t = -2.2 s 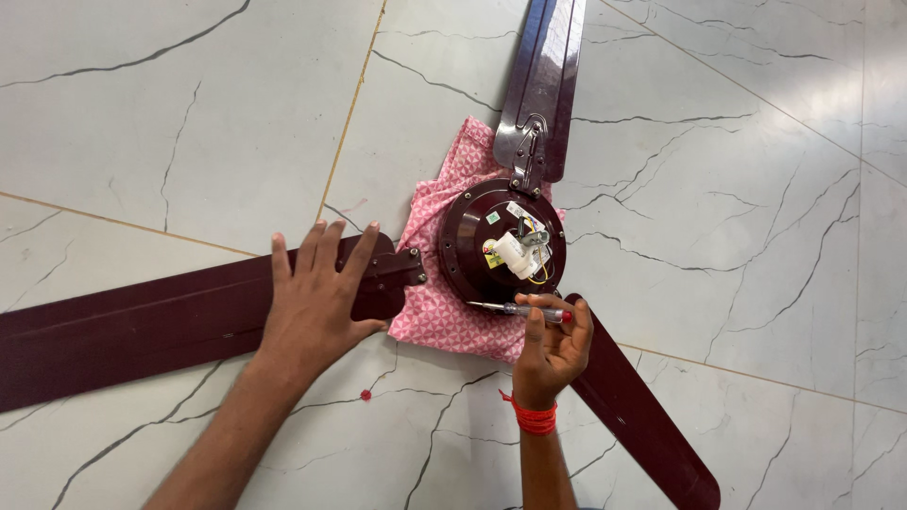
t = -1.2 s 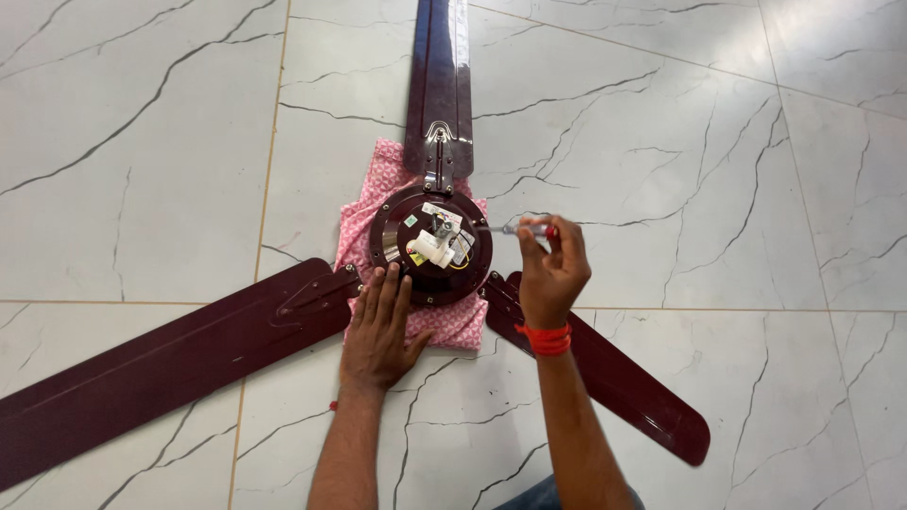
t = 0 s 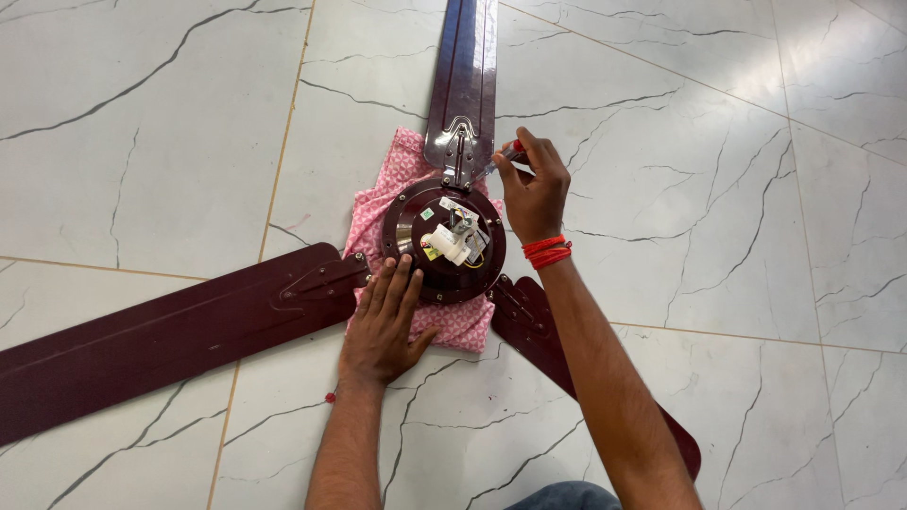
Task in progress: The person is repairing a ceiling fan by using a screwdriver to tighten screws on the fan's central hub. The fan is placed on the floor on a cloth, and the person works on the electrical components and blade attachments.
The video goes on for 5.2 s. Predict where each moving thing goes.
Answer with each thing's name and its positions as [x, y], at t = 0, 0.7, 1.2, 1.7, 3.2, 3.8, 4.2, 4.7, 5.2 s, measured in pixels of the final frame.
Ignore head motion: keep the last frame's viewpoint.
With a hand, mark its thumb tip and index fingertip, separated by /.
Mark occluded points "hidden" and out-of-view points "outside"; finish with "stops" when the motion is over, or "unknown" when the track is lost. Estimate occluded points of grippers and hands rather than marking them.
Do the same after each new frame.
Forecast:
clear tester screwdriver with red cap: [499, 160] [494, 154] [500, 154] [498, 155] [486, 157] [474, 156] [473, 156] [459, 157] [456, 148]
right hand: [496, 155]/[514, 127] [483, 148]/[500, 126] [496, 152]/[504, 117] [490, 156]/[497, 131] [481, 159]/[496, 163] [467, 160]/[480, 163] [472, 164]/[483, 166] [456, 170]/[454, 146] [451, 165]/[456, 141]

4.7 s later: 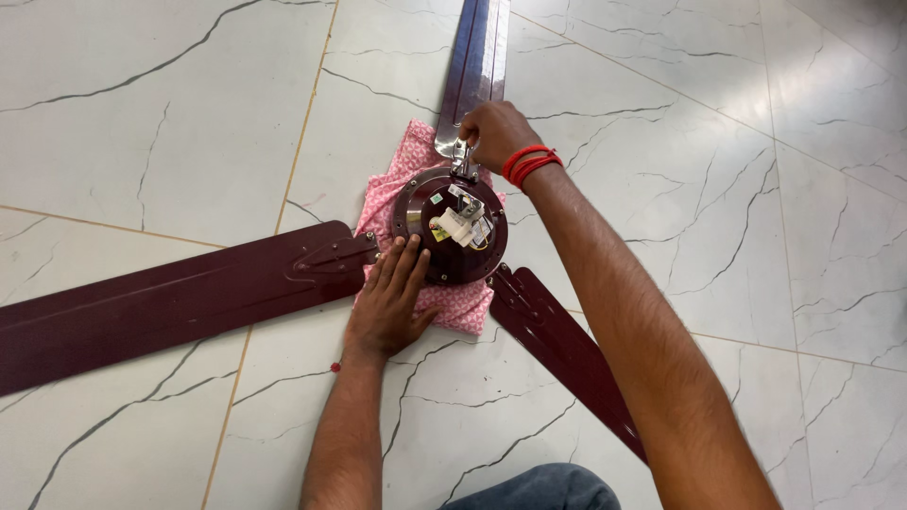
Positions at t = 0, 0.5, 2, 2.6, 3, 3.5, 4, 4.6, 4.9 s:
clear tester screwdriver with red cap: [468, 149] [465, 140] stops
right hand: [465, 160]/[464, 137] [460, 157]/[465, 135] [458, 146]/[472, 131] [472, 149]/[466, 127] [465, 142]/[466, 128] [459, 143]/[474, 132] [468, 145]/[469, 129] [462, 150]/[478, 140] [462, 150]/[462, 124]

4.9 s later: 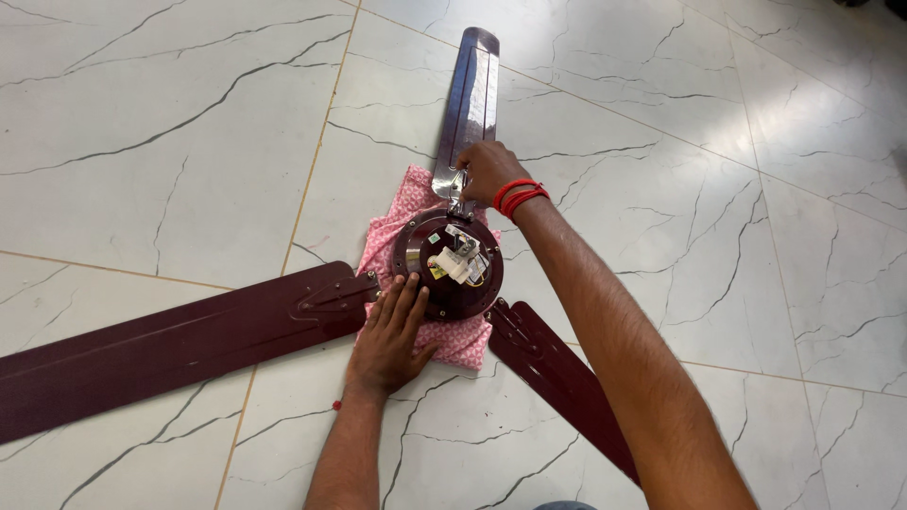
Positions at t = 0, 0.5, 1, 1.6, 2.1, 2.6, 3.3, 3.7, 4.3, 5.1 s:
clear tester screwdriver with red cap: [463, 178] [463, 165] [473, 176] [478, 192] [479, 187] [479, 181] [470, 178] [483, 172] [496, 189] [495, 193]
right hand: [460, 193]/[460, 168] [447, 176]/[461, 149] [461, 181]/[480, 144] [465, 189]/[478, 162] [467, 188]/[484, 167] [473, 181]/[482, 156] [465, 181]/[474, 151] [481, 173]/[490, 147] [501, 183]/[508, 161] [497, 187]/[497, 172]

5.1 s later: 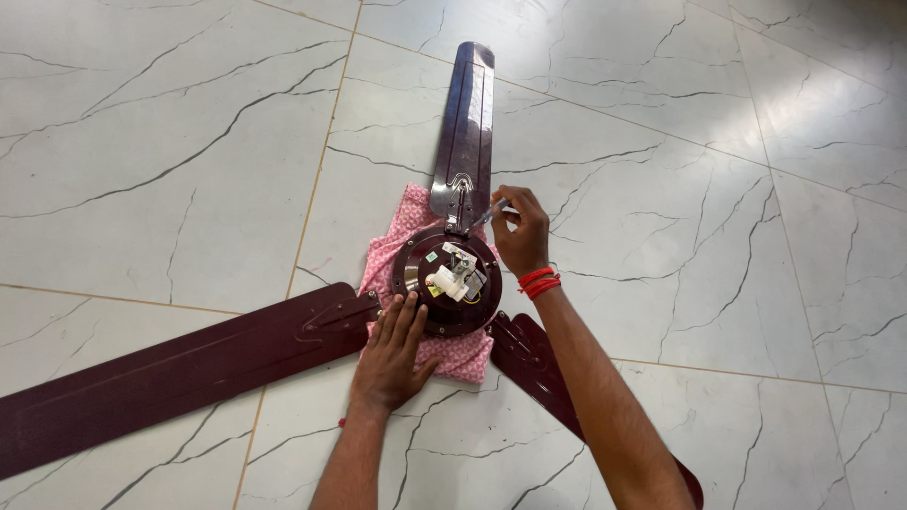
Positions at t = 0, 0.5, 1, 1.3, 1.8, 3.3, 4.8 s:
clear tester screwdriver with red cap: [492, 213] [497, 215] [513, 220] [504, 219] [508, 215] [539, 217] [522, 303]
right hand: [494, 207]/[493, 192] [495, 209]/[514, 179] [506, 211]/[507, 213] [491, 213]/[494, 220] [491, 212]/[498, 213] [537, 208]/[537, 209] [539, 312]/[542, 300]

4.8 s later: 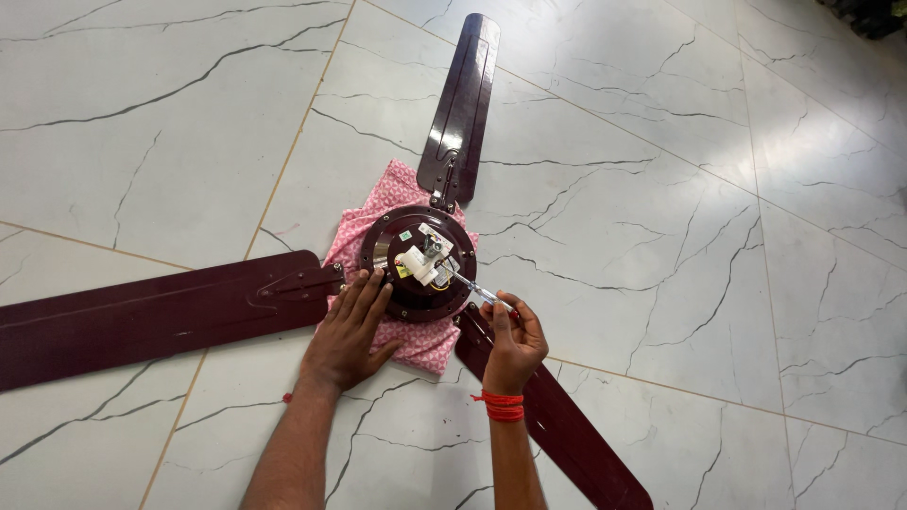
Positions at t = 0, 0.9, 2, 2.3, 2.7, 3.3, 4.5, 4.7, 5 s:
clear tester screwdriver with red cap: [485, 295] [484, 292] [471, 297] [460, 289] [446, 292] [459, 292] [472, 290] stops
left hand: [402, 343]/[386, 282] [401, 342]/[385, 280] [402, 344]/[386, 281] [392, 340]/[378, 278] [390, 339]/[377, 277] [399, 343]/[375, 281] [417, 293]/[397, 258] [428, 298]/[398, 264] [426, 298]/[400, 266]
right hand: [500, 305]/[506, 294] [495, 305]/[505, 288] [485, 302]/[483, 290] [468, 302]/[472, 295] [452, 304]/[456, 303] [465, 303]/[466, 297] [482, 295]/[485, 291] stops

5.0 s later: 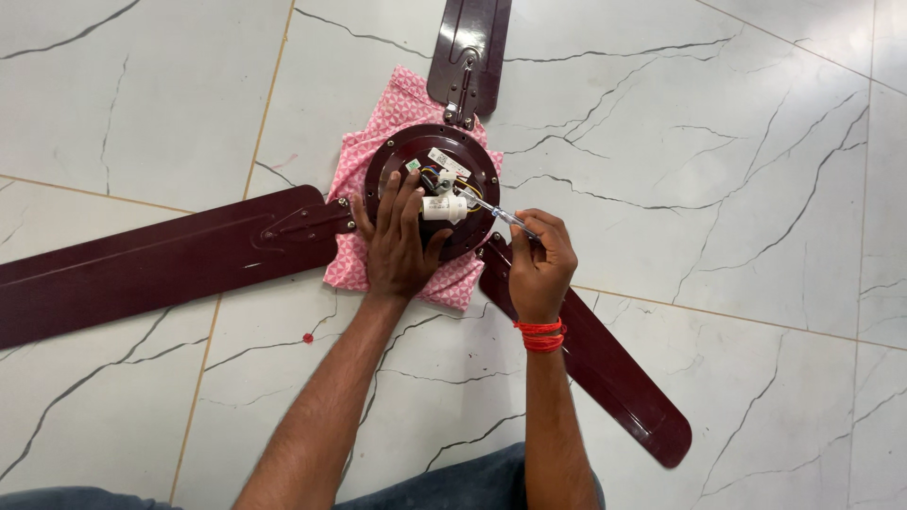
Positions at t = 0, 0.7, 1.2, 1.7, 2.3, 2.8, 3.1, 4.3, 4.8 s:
left hand: [450, 227]/[419, 192] [454, 228]/[431, 186] [452, 230]/[447, 196] [457, 233]/[409, 180] [450, 222]/[407, 177] [450, 219]/[411, 175] stops

